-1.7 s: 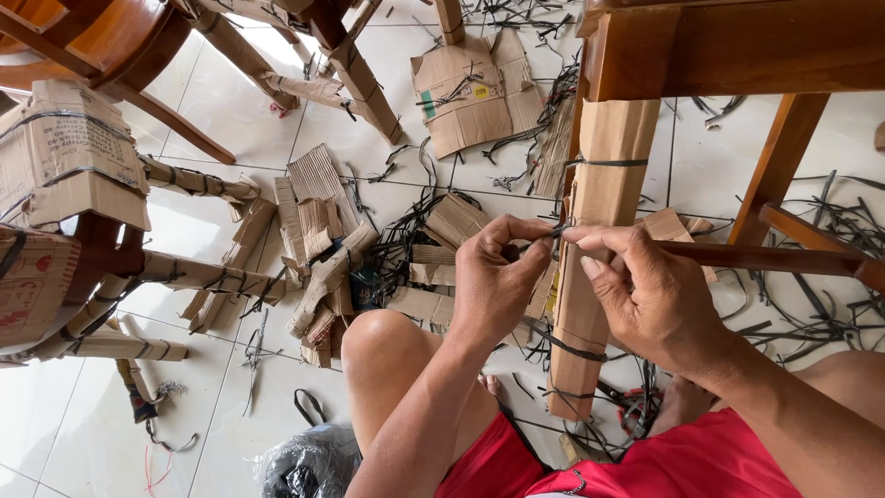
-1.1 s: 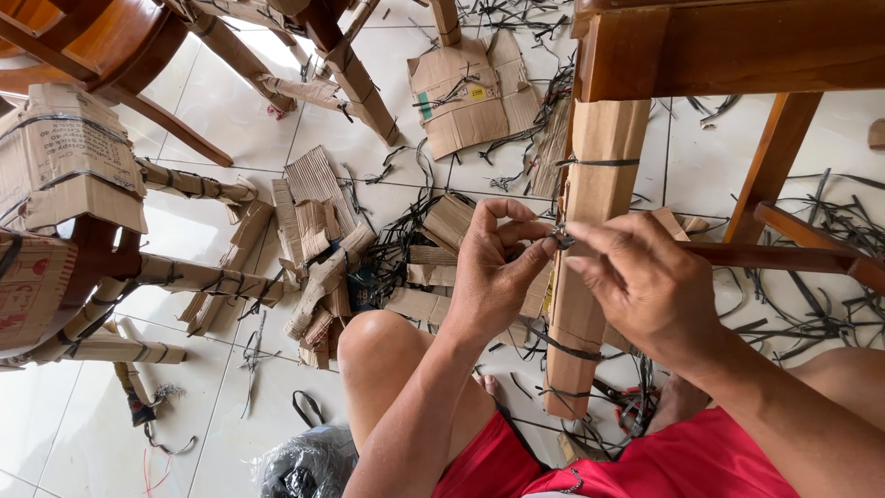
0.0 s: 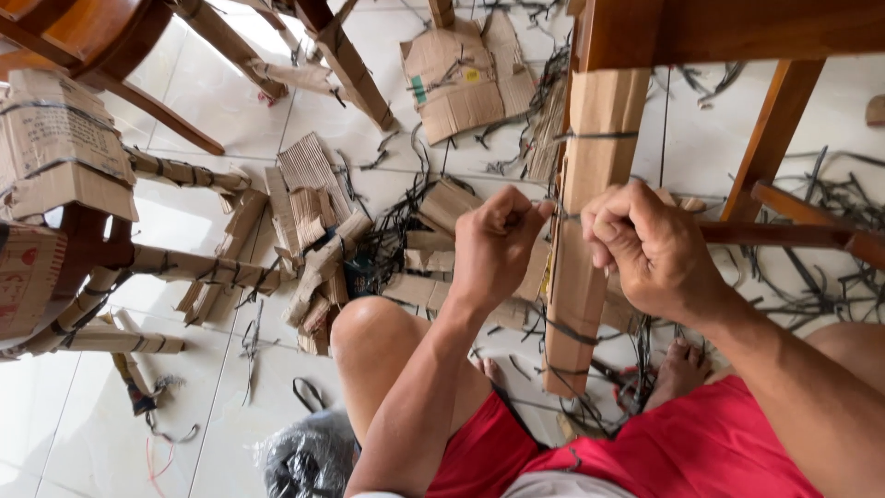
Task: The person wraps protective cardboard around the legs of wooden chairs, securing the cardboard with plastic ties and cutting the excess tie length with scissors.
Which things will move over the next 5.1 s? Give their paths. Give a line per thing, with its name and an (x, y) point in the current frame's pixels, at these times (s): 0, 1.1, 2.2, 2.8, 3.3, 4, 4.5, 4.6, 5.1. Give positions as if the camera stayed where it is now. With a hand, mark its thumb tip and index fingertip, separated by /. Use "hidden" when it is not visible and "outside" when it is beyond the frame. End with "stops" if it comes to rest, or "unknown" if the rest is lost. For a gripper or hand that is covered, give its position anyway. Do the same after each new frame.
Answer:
red-handled scissors: (633, 385) (633, 385) (681, 381) outside outside outside hidden hidden (598, 330)
black plastic tie: (570, 214) (613, 201) (620, 186) (600, 201) (583, 201) (591, 188) (593, 186) (595, 183) (617, 198)
black plastic tie: (570, 333) (619, 340) (633, 344) (584, 365) (569, 363) (551, 353) (541, 343) (540, 342) (547, 346)
left hand: (551, 206)/(510, 233) (585, 214)/(588, 224) (595, 203)/(595, 212) (569, 215)/(575, 223) (536, 231)/(539, 242) (540, 214)/(534, 233) (538, 211)/(538, 227) (538, 212)/(540, 226) (544, 217)/(546, 229)
right hand: (606, 220)/(613, 243) (654, 326)/(646, 331) (646, 384)/(671, 377) (759, 415)/(734, 380) outside/(757, 483) (647, 337)/(607, 344) (600, 270)/(574, 320) (605, 276)/(574, 320) (589, 262)/(574, 298)

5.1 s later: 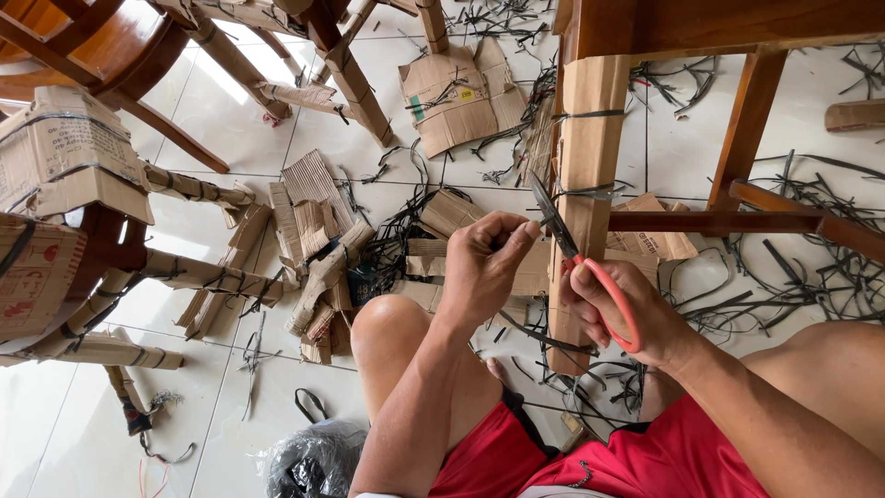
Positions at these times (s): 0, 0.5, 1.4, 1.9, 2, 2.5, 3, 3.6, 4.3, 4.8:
red-handled scissors: (579, 268) (632, 281) (704, 242) (706, 237) (740, 240) (635, 305) (636, 286) (645, 272) (715, 270) (705, 290)
black plastic tie: (542, 336) (574, 265) (567, 241) (565, 234) (562, 235) (616, 283) (600, 259) (596, 253) (622, 267) (600, 284)
left hand: (534, 222)/(536, 234) (544, 216)/(546, 217) (604, 244)/(605, 237) (558, 218)/(568, 241) (543, 215)/(547, 251) (572, 248)/(608, 249) (619, 273)/(624, 297) (615, 274)/(602, 293) (610, 287)/(604, 268) (612, 295)/(609, 296)
right hand: (577, 265)/(565, 300) (583, 300)/(582, 301) (661, 242)/(666, 252) (658, 237)/(664, 244) (686, 239)/(692, 243) (589, 320)/(601, 314) (598, 289)/(609, 261) (608, 274)/(620, 274) (654, 274)/(656, 275) (649, 297)/(645, 303)

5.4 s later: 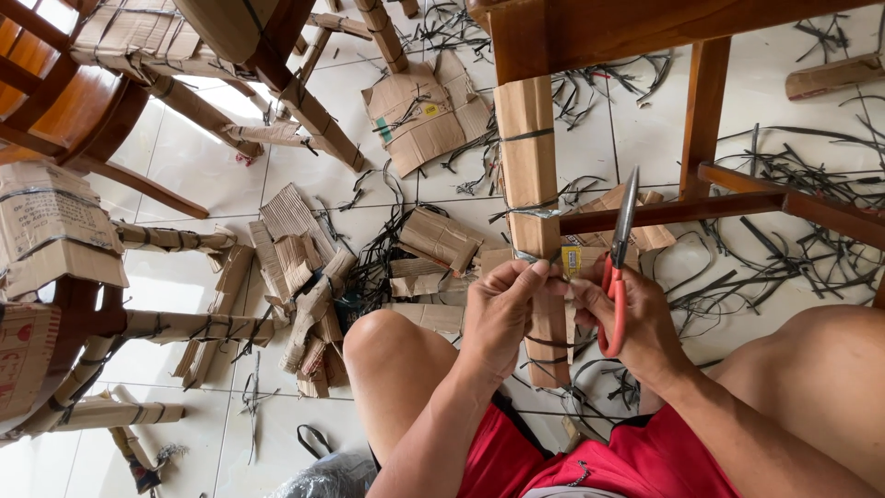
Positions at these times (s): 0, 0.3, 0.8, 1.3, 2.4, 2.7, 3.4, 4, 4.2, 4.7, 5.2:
red-handled scissors: (615, 270) (605, 266) (630, 252) (624, 252) (617, 246) (542, 252) (615, 229) (577, 244) (612, 228) (618, 221) (628, 228)
black plastic tie: (536, 260) (537, 257) (552, 254) (555, 253) (531, 248) (498, 248) (542, 246) (518, 240) (522, 239) (531, 239) (530, 236)
left hand: (548, 261)/(555, 277) (534, 261)/(541, 275) (546, 256)/(542, 245) (554, 258)/(552, 244) (497, 242)/(503, 250) (501, 238)/(508, 244) (542, 257)/(550, 262) (472, 227)/(482, 236) (448, 222)/(460, 226) (515, 250)/(499, 267) (503, 247)/(498, 255)
right hand: (574, 284)/(571, 284) (563, 272)/(558, 245) (574, 254)/(572, 225) (568, 260)/(578, 242) (557, 256)/(554, 261) (488, 271)/(487, 275) (574, 226)/(576, 236) (535, 251)/(536, 257) (564, 232)/(565, 242) (566, 224)/(573, 230) (567, 237)/(573, 242)

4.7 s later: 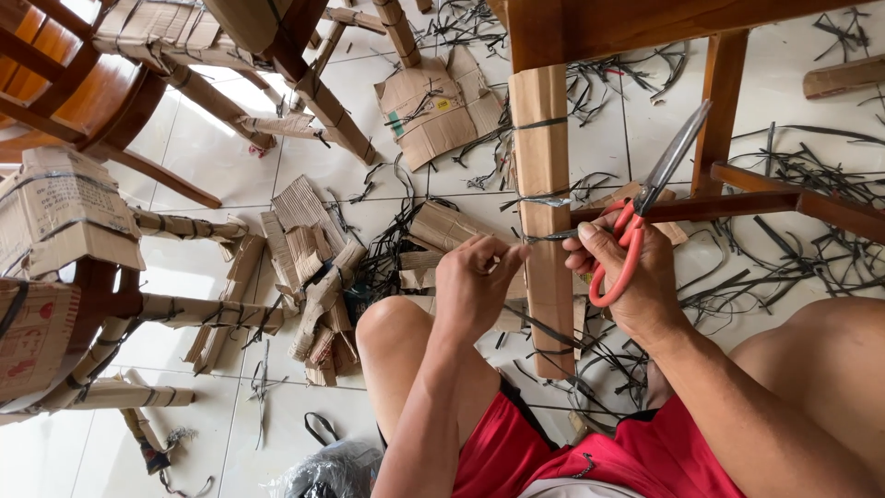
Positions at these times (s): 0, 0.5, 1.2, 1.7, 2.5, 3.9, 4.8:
red-handled scissors: (633, 221) (644, 229) (599, 277) (605, 265) (580, 257) (591, 247) (590, 240)
left hand: (528, 249)/(512, 266) (516, 245)/(511, 254) (543, 252)/(539, 257) (529, 249)/(526, 241) (536, 249)/(508, 226) (525, 244)/(523, 257) (516, 242)/(519, 258)
right hand: (581, 224)/(587, 230) (582, 237)/(587, 242) (554, 274)/(553, 263) (561, 263)/(563, 257) (549, 249)/(554, 238) (553, 237)/(571, 237) (555, 224)/(563, 235)

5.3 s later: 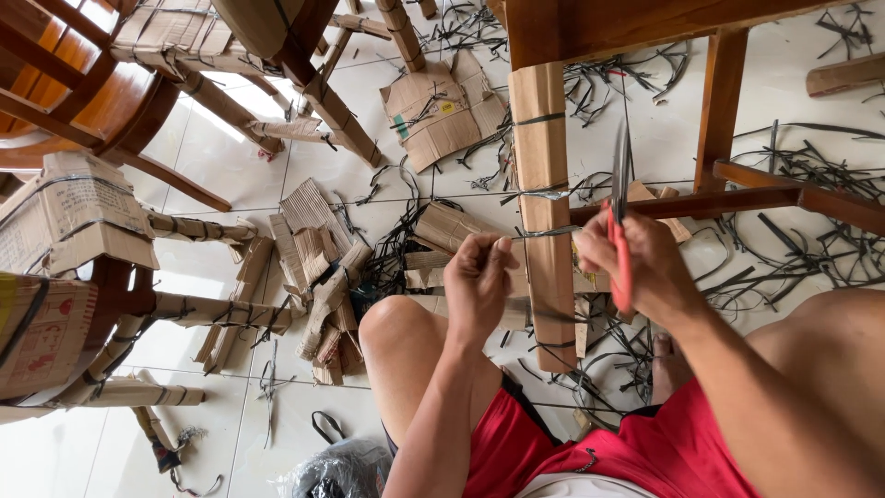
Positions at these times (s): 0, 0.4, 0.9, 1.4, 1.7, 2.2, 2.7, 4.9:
red-handled scissors: (618, 232) (595, 314) (595, 298) (653, 290) (703, 306) (680, 315) (655, 314) (666, 338)
wooden chair with one cardboard-wrapped leg: (714, 83) (714, 83) (714, 83) (714, 83) (714, 83) (714, 83) (714, 83) (726, 115)
black plastic tie: (542, 232) (548, 233) (562, 214) stops
black plastic tie: hidden hidden (557, 334) (545, 312) (551, 309) (533, 309) (538, 315) (599, 298)
left hand: (504, 242)/(510, 252) (511, 249)/(510, 258) (541, 261)/(534, 272) (486, 238)/(496, 249) (497, 241)/(498, 246) (476, 240)/(480, 244) (502, 264)/(507, 271) (598, 297)/(545, 261)
right hand: (580, 241)/(588, 250) (574, 329)/(595, 349) (573, 307)/(600, 332) (622, 302)/(623, 307) (675, 311)/(662, 312) (667, 316)/(673, 326) (649, 320)/(661, 324) outside

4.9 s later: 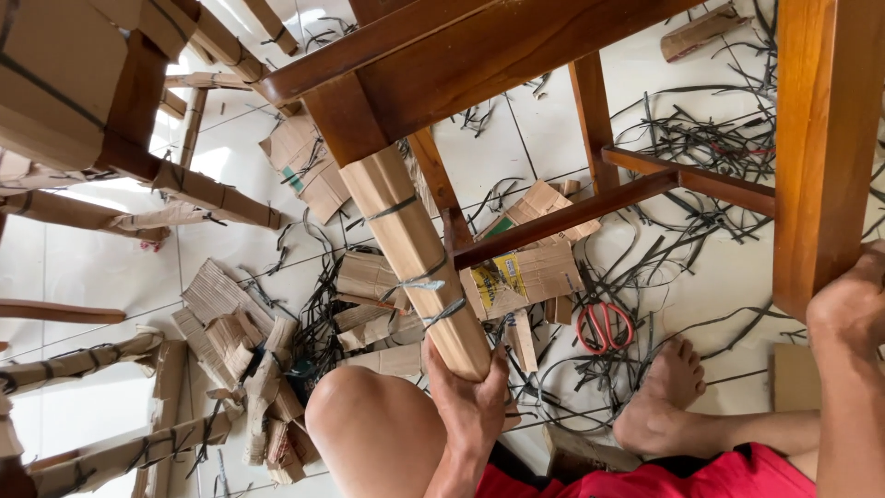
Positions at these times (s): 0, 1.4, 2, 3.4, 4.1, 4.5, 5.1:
wooden chair with one cardboard-wrapped leg: (574, 125) (569, 153) (554, 154) stops
black plastic tie: (503, 346) (472, 377) (478, 293) (460, 361) (449, 343) (444, 320) (451, 323)
left hand: (500, 348)/(443, 321) (409, 338)/(428, 306) (400, 329)/(423, 315) (414, 329)/(435, 354) (435, 334)/(456, 363) (457, 344)/(456, 346) (455, 323)/(461, 332)
right hand: (870, 251)/(847, 266) (657, 285)/(648, 289) (529, 240)/(540, 283) (469, 398)/(481, 398) (445, 335)/(438, 334) (455, 316)/(456, 324) (478, 313)/(467, 303)

